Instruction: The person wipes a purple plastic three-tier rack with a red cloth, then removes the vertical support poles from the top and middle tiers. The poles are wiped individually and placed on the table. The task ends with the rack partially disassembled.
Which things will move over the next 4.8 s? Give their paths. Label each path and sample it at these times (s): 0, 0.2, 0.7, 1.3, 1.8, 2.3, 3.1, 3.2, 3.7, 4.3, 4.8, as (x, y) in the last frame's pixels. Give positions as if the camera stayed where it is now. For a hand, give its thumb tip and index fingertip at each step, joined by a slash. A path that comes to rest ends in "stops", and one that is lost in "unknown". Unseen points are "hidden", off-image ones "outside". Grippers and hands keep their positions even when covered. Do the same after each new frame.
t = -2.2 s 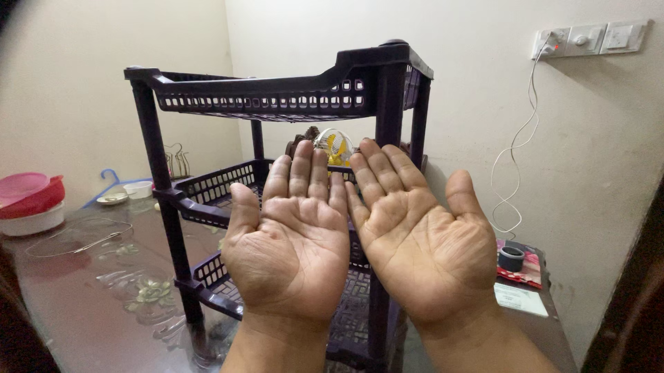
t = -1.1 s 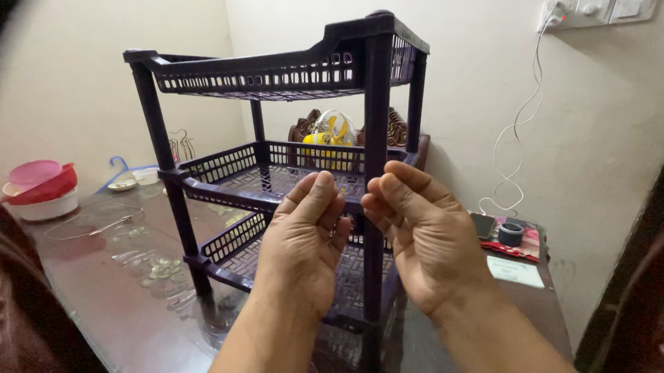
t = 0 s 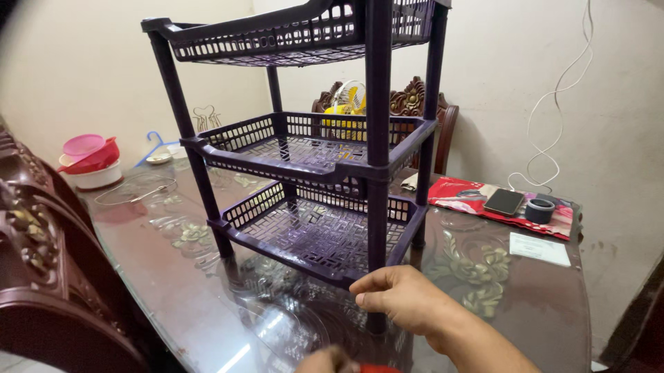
red cloth: (378, 369) (371, 347) (340, 290) (329, 203) (245, 210) (265, 209) (288, 212) (301, 206) (330, 220) (312, 238) (382, 191)
left hand: (353, 363)/(342, 365) (337, 306)/(333, 312) (336, 226)/(335, 216) (239, 193)/(239, 185) (206, 145)/(230, 155) (246, 144)/(261, 178) (287, 162)/(303, 177) (284, 154)/(302, 180) (255, 126)/(276, 144) (331, 143)/(330, 159) (339, 173)/(338, 188)
right hand: (356, 300)/(353, 294) (360, 310)/(358, 296) (369, 233)/(359, 238) (361, 122)/(338, 125) (279, 168)/(305, 156) (278, 137)/(256, 144) (346, 137)/(337, 142) (366, 136)/(355, 142) (356, 180)/(364, 184) (326, 214)/(313, 216) (487, 94)/(417, 101)

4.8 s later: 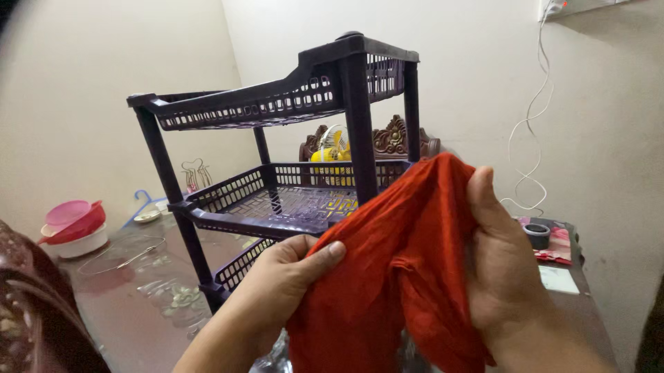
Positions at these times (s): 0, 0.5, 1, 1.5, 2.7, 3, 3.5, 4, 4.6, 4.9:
red cloth: (392, 264) (355, 279) (361, 264) (330, 265) (234, 284) (268, 278) (347, 331) (323, 338) (296, 341) (255, 341)
purple plastic three-tier rack: (290, 205) (290, 205) (284, 201) (274, 204) (297, 205) (292, 206) (303, 208) stops
left hand: (343, 244)/(342, 257) (315, 203)/(330, 204) (281, 224)/(283, 215) (287, 224)/(289, 217) (200, 215)/(160, 206) (197, 217)/(162, 207) (186, 263)/(185, 252) (200, 274)/(189, 262) stops
right hand: (487, 171)/(416, 173) (368, 235)/(353, 203) (371, 218)/(366, 187) (334, 216)/(333, 198) (232, 243)/(225, 225) (292, 251)/(274, 224) (356, 344)/(355, 320) (326, 337)/(329, 319) (309, 330)/(302, 313) (260, 318)/(252, 308)

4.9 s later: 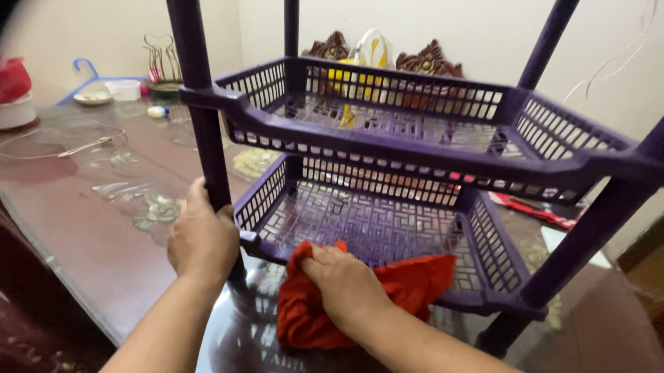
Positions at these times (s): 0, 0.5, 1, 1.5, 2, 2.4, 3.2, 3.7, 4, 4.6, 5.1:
red cloth: (316, 306) (280, 305) (332, 311) (416, 315) (447, 313) (452, 315) (446, 322) (623, 265) (558, 197) (611, 73) (554, 187)
purple plastic three-tier rack: (394, 130) (400, 136) (392, 126) (372, 123) (377, 124) (376, 123) (371, 126) (414, 117) (415, 106) (397, 106) (394, 112)
left hand: (229, 209)/(208, 184) (227, 214)/(200, 184) (226, 215)/(197, 185) (235, 229)/(201, 201) (400, 299)/(398, 260) (386, 293)/(394, 259) (390, 305)/(394, 254) (489, 184)/(477, 127) (478, 183)/(471, 131) (468, 204)/(466, 135) (457, 217)/(464, 142)
right hand: (323, 277)/(306, 261) (275, 266)/(261, 250) (364, 296)/(346, 275) (477, 315)/(449, 297) (483, 310)/(466, 280) (491, 303)/(475, 290) (489, 313)/(469, 298) outside (594, 124)/(620, 107) outside (618, 101)/(623, 88)

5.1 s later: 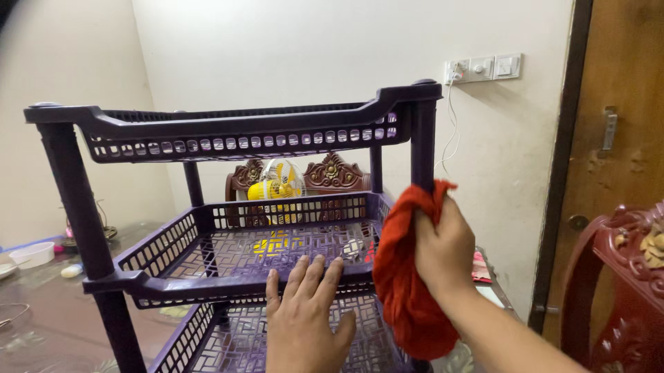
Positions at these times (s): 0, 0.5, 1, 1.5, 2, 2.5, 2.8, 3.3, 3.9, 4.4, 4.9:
red cloth: (407, 275) (407, 250) (425, 196) (404, 262) (450, 293) (433, 292) (422, 301) (400, 308) (430, 297) (393, 313) (404, 317)
right hand: (420, 208)/(423, 197) (414, 180)/(427, 180) (433, 108)/(450, 97) (413, 206)/(428, 200) (454, 248)/(433, 227) (422, 245)/(408, 223) (437, 251)/(445, 242) (422, 271)/(424, 263) (436, 282)/(451, 261) (400, 285)/(406, 262) (410, 289)/(414, 264)

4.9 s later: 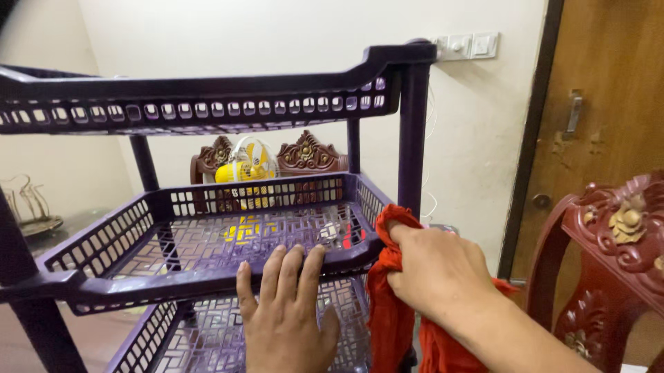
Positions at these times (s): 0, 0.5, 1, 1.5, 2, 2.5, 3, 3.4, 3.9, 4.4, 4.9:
red cloth: (394, 306) (395, 303) (392, 341) (365, 372) outside outside outside outside outside outside outside
purple plastic three-tier rack: (244, 233) (237, 243) (222, 241) (207, 244) (212, 250) (221, 256) (223, 252) (230, 253) (255, 249) (234, 252) (236, 249)
left hand: (329, 308)/(315, 242) (338, 278)/(322, 251) (330, 298)/(326, 266) (250, 278)/(244, 260) (249, 289)/(232, 276) (247, 293)/(235, 279) (235, 295)/(241, 271) (236, 297)/(244, 258) (243, 292)/(252, 250) (85, 248)/(67, 216) (68, 249)/(54, 232)
right hand: (400, 275)/(403, 249) (404, 278)/(405, 246) (411, 302)/(426, 255) (389, 335)/(419, 278) (392, 344)/(418, 275) (329, 347)/(359, 266) outside/(321, 275) outside/(350, 285) outside/(362, 276) outside/(350, 275) (163, 342)/(189, 266)

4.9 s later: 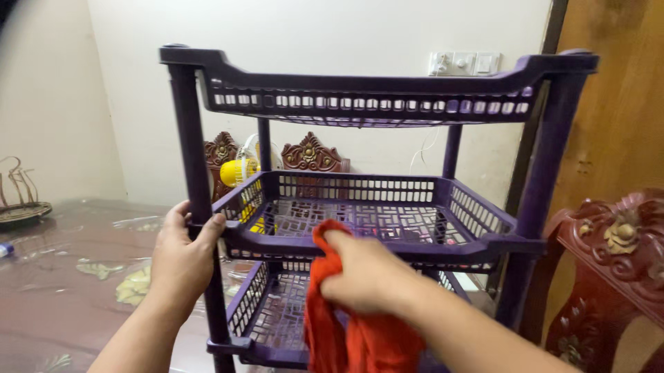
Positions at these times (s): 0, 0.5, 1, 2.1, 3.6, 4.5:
red cloth: (342, 321) (225, 304) (243, 275) (446, 326) outside hidden
left hand: (219, 217)/(197, 205) (197, 207)/(214, 208) (206, 213)/(215, 214) (203, 216)/(195, 212) (381, 304)/(378, 293) (461, 117)/(456, 72)
right hand: (330, 286)/(328, 233) (233, 242)/(220, 217) (263, 214)/(254, 193) (484, 292)/(458, 262) (500, 322)/(498, 312) (536, 160)/(550, 149)

